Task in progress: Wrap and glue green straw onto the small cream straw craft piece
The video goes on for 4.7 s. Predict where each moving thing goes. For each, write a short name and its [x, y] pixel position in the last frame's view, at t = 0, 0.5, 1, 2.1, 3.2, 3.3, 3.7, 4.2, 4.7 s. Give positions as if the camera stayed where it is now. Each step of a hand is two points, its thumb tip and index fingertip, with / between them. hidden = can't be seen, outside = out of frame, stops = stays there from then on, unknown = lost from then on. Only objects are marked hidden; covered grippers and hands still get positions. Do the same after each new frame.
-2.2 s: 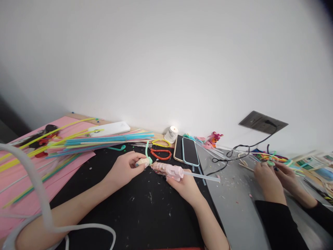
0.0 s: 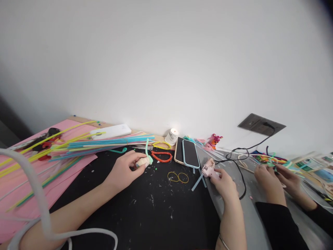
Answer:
cream craft piece with green straw wrap: [146, 161] [150, 169] [150, 168] [146, 160] [147, 161] stops
left hand: [144, 164]/[147, 159] [147, 172]/[153, 167] [147, 171]/[153, 166] [147, 160]/[147, 157] [146, 160]/[148, 156] [146, 160]/[148, 156] [145, 160]/[148, 156] [146, 161]/[150, 158] [147, 161]/[151, 160]
right hand: [214, 178]/[214, 172] [205, 158]/[204, 152] [165, 158]/[166, 169] [156, 166]/[155, 174] [155, 164]/[154, 170] [155, 164]/[154, 169] [156, 164]/[153, 169] [156, 163]/[156, 170] [155, 164]/[158, 164]

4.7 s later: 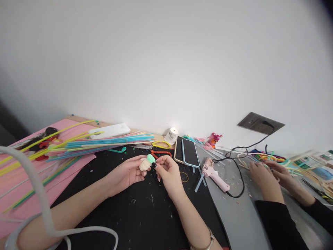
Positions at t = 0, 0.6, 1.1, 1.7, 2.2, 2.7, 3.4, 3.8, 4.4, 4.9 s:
left hand: [146, 161]/[150, 159] [147, 160]/[151, 166] [149, 161]/[152, 162] [150, 171]/[149, 158] [148, 168]/[152, 160] [146, 167]/[149, 160] [147, 168]/[150, 163] [147, 167]/[150, 161] [146, 164]/[149, 161] [147, 162]/[148, 160]
right hand: [154, 164]/[158, 163] [152, 166]/[151, 160] [155, 164]/[154, 160] [154, 163]/[153, 162] [152, 163]/[151, 164] [156, 161]/[151, 166] [152, 164]/[150, 164] [152, 164]/[149, 163] [154, 163]/[150, 159] [162, 159]/[160, 162]

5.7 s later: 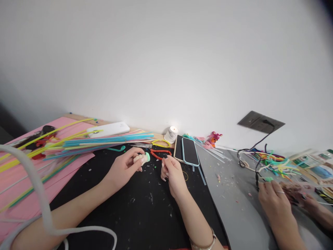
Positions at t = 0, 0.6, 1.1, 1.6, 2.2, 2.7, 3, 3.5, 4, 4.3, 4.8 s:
right hand: [164, 156]/[165, 166] [163, 159]/[160, 167] [162, 162]/[165, 165] [165, 156]/[158, 165] [161, 159]/[163, 168] [159, 159]/[156, 160] [158, 161]/[163, 167] [169, 153]/[157, 163] [156, 163]/[158, 160] [161, 159]/[163, 162] [160, 162]/[163, 161]

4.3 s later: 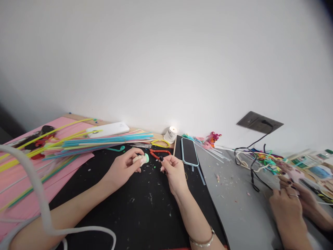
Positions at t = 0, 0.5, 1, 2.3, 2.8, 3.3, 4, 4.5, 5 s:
cream craft piece with green straw wrap: [143, 159] [143, 159] [142, 160] [145, 168] stops
left hand: [145, 159]/[145, 157] [145, 159]/[144, 157] [144, 160]/[144, 157] [146, 170]/[150, 168] [144, 169]/[149, 167] [145, 169]/[150, 164] [146, 169]/[150, 168] stops
right hand: [161, 159]/[162, 162] [160, 162]/[162, 161] [156, 169]/[158, 163] [152, 164]/[150, 164] stops

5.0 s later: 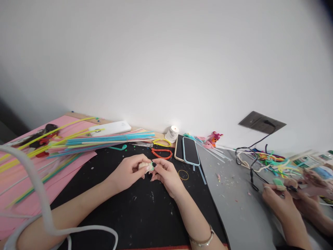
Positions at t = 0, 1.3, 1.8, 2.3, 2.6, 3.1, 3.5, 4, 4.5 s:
left hand: [149, 167]/[151, 167] [150, 168]/[153, 167] [149, 169]/[152, 165] [149, 168]/[151, 165] [148, 164]/[150, 161] [146, 161]/[147, 158] stops
right hand: [153, 165]/[151, 164] [157, 164]/[153, 166] [158, 164]/[153, 167] [158, 165]/[155, 165] [159, 165]/[158, 158] [167, 158]/[161, 149] [167, 156]/[166, 153] [160, 167]/[162, 157] [159, 171]/[159, 158]

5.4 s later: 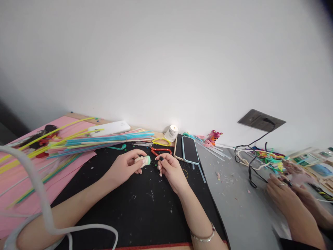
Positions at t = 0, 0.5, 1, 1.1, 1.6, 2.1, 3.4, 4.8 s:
left hand: [145, 161]/[147, 158] [144, 161]/[143, 161] [147, 166]/[152, 166] [147, 166]/[153, 167] [146, 167]/[151, 170] [145, 167]/[149, 171] [144, 169]/[147, 172] [145, 165]/[150, 165]
right hand: [160, 158]/[157, 159] [158, 160]/[159, 156] [156, 164]/[157, 156] [156, 165]/[156, 157] [155, 166]/[155, 157] [154, 167]/[154, 158] [154, 167]/[154, 158] [158, 163]/[158, 156]

